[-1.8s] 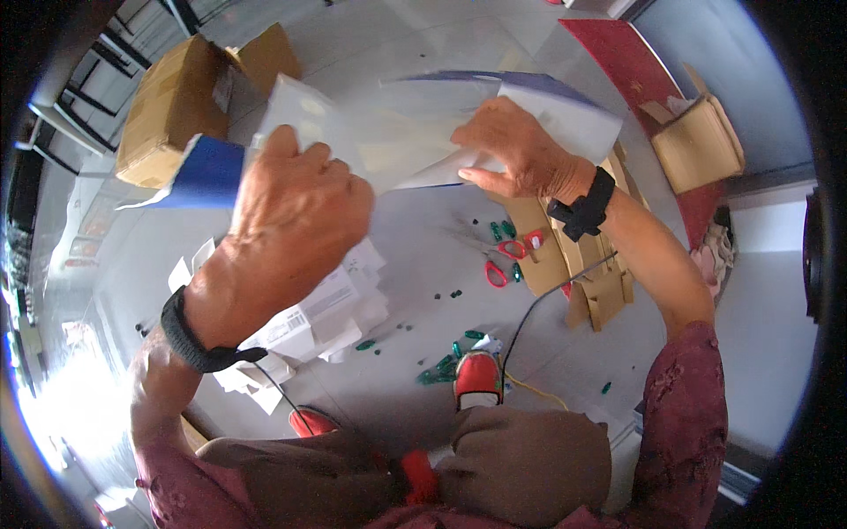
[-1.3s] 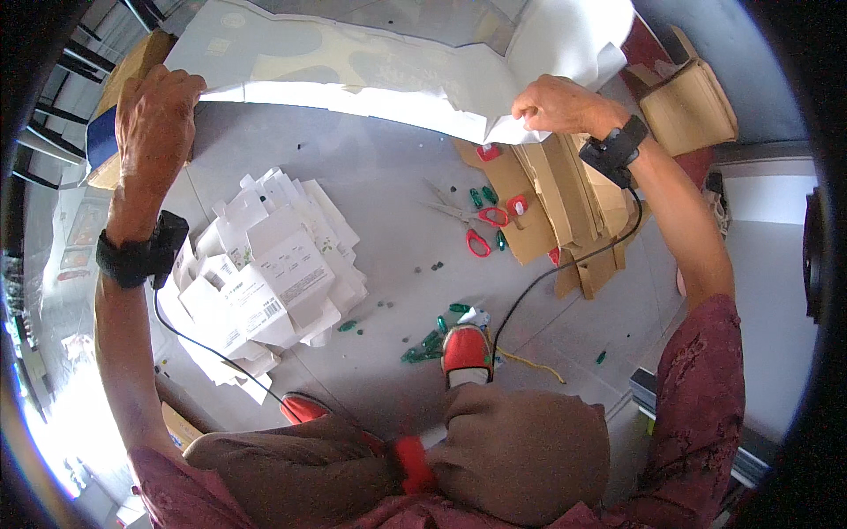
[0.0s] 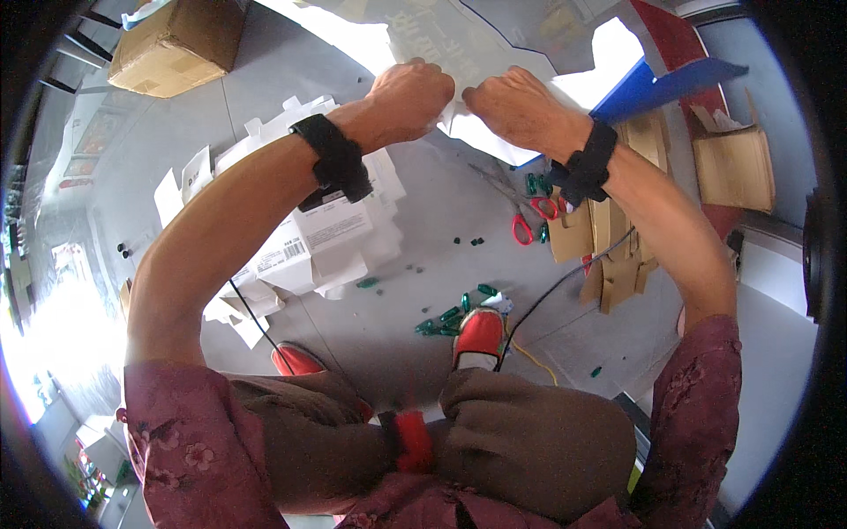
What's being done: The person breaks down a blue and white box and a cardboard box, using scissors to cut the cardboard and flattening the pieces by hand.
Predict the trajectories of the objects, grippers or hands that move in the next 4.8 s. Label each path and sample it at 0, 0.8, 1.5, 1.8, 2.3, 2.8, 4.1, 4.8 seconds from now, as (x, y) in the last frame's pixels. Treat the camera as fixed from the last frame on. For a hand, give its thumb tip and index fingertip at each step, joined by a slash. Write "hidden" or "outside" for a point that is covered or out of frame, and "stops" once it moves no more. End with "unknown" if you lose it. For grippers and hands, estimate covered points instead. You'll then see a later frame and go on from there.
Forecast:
blue and white paper box: (476, 60) (437, 35) (386, 31) (398, 33) (431, 15) outside (543, 80) (412, 88)
left hand: (430, 109)/(433, 99) (442, 69)/(437, 56) (407, 96)/(408, 87) (423, 92)/(428, 81) (431, 66)/(429, 60) (500, 102)/(529, 82) (523, 164)/(523, 133) (475, 195)/(484, 182)
right hand: (484, 102)/(483, 103) (462, 52)/(460, 41) (522, 2)/(529, 12) outside (537, 128)/(495, 136) (651, 96)/(631, 74) (643, 139)/(603, 144) (451, 114)/(467, 90)

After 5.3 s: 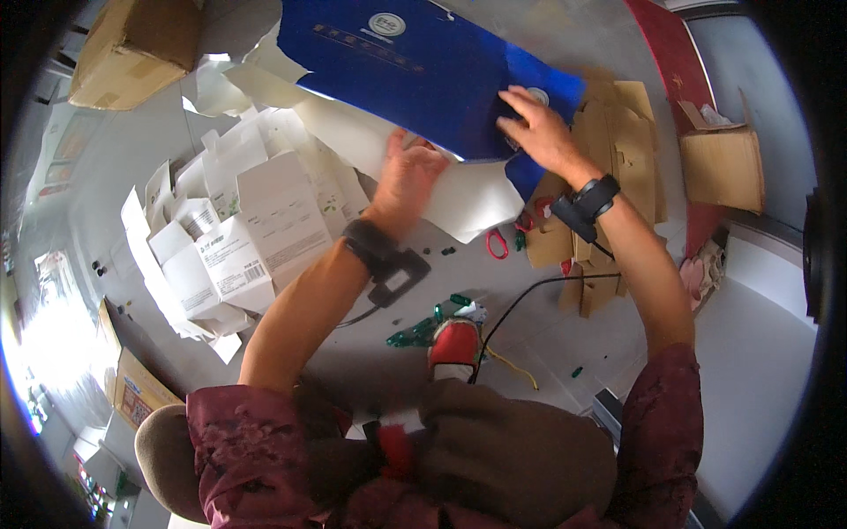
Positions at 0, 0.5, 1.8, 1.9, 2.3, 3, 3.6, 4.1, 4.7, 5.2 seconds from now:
blue and white paper box: (410, 93) (410, 69) (411, 74) (420, 79) (422, 83) (430, 92) (443, 82) (437, 99) (412, 88) (423, 99)
left hand: (430, 141)/(429, 126) (411, 116)/(399, 108) (428, 107)/(442, 110) (428, 106)/(433, 109) (425, 115)/(424, 128) (412, 119)/(423, 124) (443, 130)/(443, 140) (449, 156)/(450, 143) (429, 106)/(427, 107) (416, 149)/(405, 137)
right hand: (495, 123)/(496, 94) (479, 123)/(493, 78) (463, 148)/(447, 139) (449, 153)/(447, 143) (474, 142)/(480, 141) (465, 149)/(463, 177) (477, 165)/(461, 164) (465, 161)/(457, 160) (482, 161)/(487, 182) (494, 202)/(506, 209)

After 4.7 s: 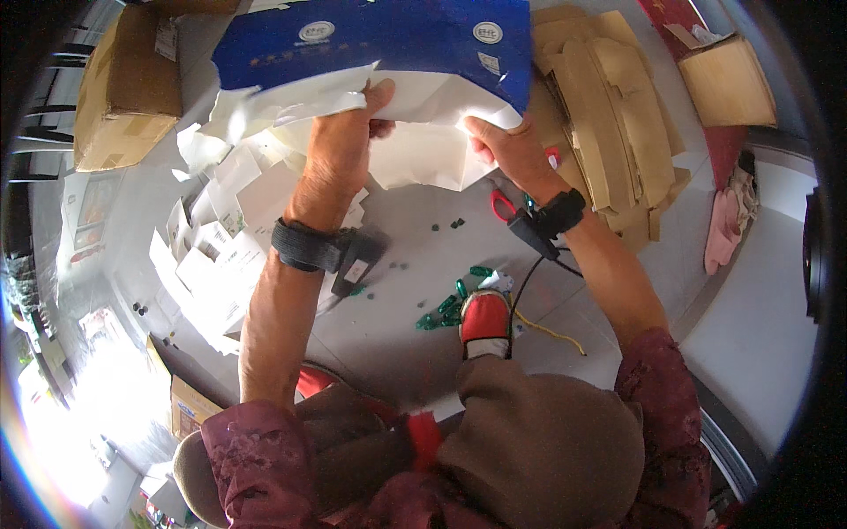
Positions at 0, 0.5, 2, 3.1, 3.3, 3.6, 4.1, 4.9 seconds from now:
blue and white paper box: (377, 73) (394, 80) (352, 68) (394, 76) (395, 69) (386, 59) (553, 28) (621, 125)
left hand: (391, 83)/(392, 86) (404, 130)/(394, 122) (188, 100)/(182, 86) (255, 106)/(227, 99) (252, 98)/(240, 91) (246, 75)/(237, 58) outside (531, 65)/(517, 39)
right hand: (470, 125)/(481, 145) (485, 160)/(503, 166) (427, 147)/(438, 92) (479, 162)/(519, 104) (482, 154)/(532, 110) (492, 127)/(533, 90) (662, 158)/(669, 147) (603, 181)/(618, 152)

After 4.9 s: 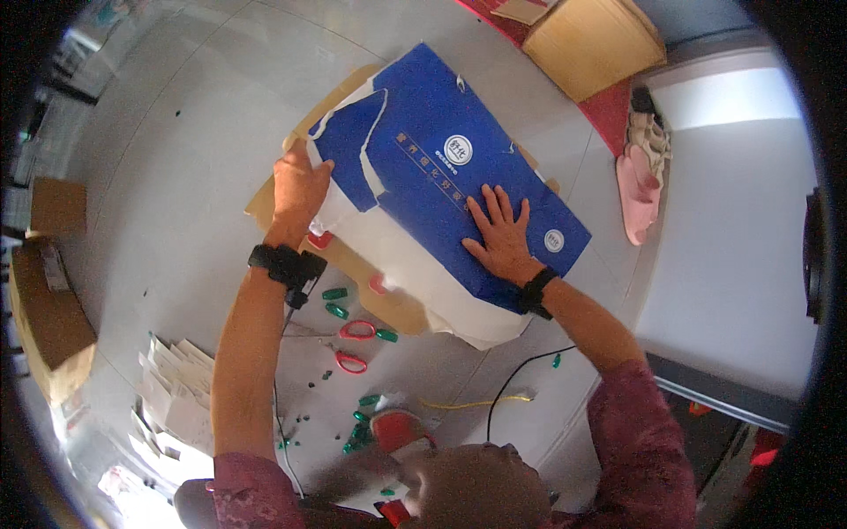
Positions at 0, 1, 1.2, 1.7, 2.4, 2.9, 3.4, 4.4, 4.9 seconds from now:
blue and white paper box: (443, 192) (406, 303) stops
open brown cardboard box: (592, 42) (588, 29) (580, 20) outside (106, 332) (138, 340) (213, 345) (104, 334) (93, 352)
white and green printed card: hidden hidden hidden hidden hidden outside (213, 300) (436, 139) (446, 214)
left hand: (325, 168)/(302, 143) (402, 221)/(391, 175) (397, 220)/(387, 174) (386, 201)/(369, 162) (261, 493)/(257, 489) (197, 436)/(196, 431) (262, 445)/(258, 446) (115, 370)/(103, 350) (60, 373)/(44, 346)
right hand: (459, 241)/(464, 201) (589, 24)/(602, 9) (565, 47)/(565, 33) (474, 67)/(469, 57) (205, 370)/(201, 366) (211, 438)/(212, 404) (252, 212)/(256, 184) (513, 130)/(500, 101) (476, 201)/(479, 184)

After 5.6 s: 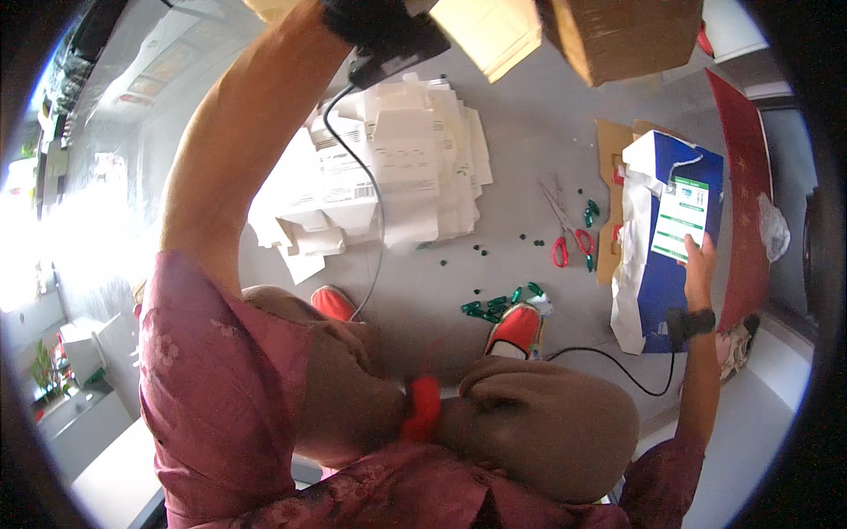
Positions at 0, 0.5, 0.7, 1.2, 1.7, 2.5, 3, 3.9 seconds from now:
open brown cardboard box: (609, 37) (637, 30) outside (640, 3) (680, 26) (683, 43) (671, 31) (661, 76)
white and green printed card: (680, 220) (455, 170) (460, 163) stops
right hand: (685, 234)/(685, 232) (487, 179)/(484, 158) (479, 144)/(484, 117) (594, 155)/(610, 120) (647, 140)/(645, 119) (660, 156)/(652, 147) (708, 172)/(691, 150) (742, 174)/(735, 162)

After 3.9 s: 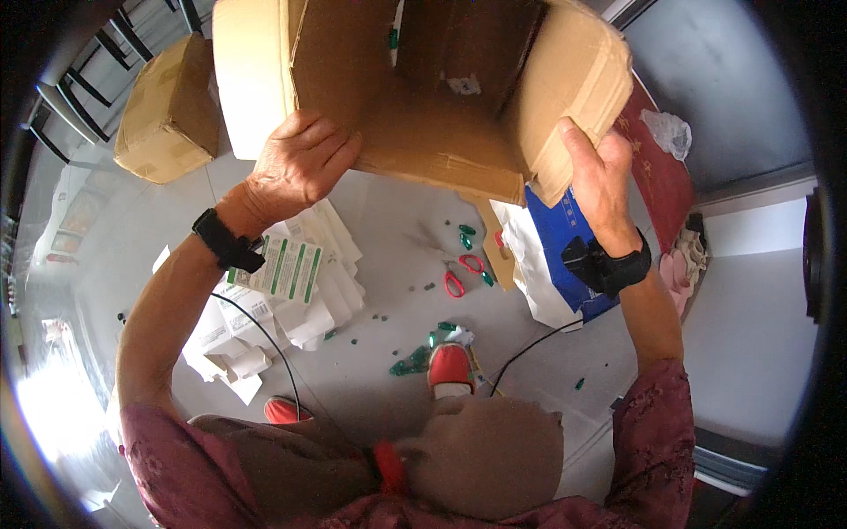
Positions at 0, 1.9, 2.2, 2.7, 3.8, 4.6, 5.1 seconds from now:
open brown cardboard box: (437, 93) (461, 101) (462, 95) (430, 54) (392, 100) (389, 122) (384, 117)
left hand: (334, 163)/(352, 138) (337, 178)/(348, 158) (336, 176)/(343, 160) (412, 154)/(437, 102) (346, 85)/(351, 62) (400, 88)/(374, 96) (405, 93)/(388, 94)
right hand: (567, 121)/(559, 115) (591, 136)/(580, 132) (579, 144)/(574, 130) (516, 104)/(514, 110) (427, 76)/(436, 61) (392, 130)/(392, 118) (389, 131)/(400, 124)

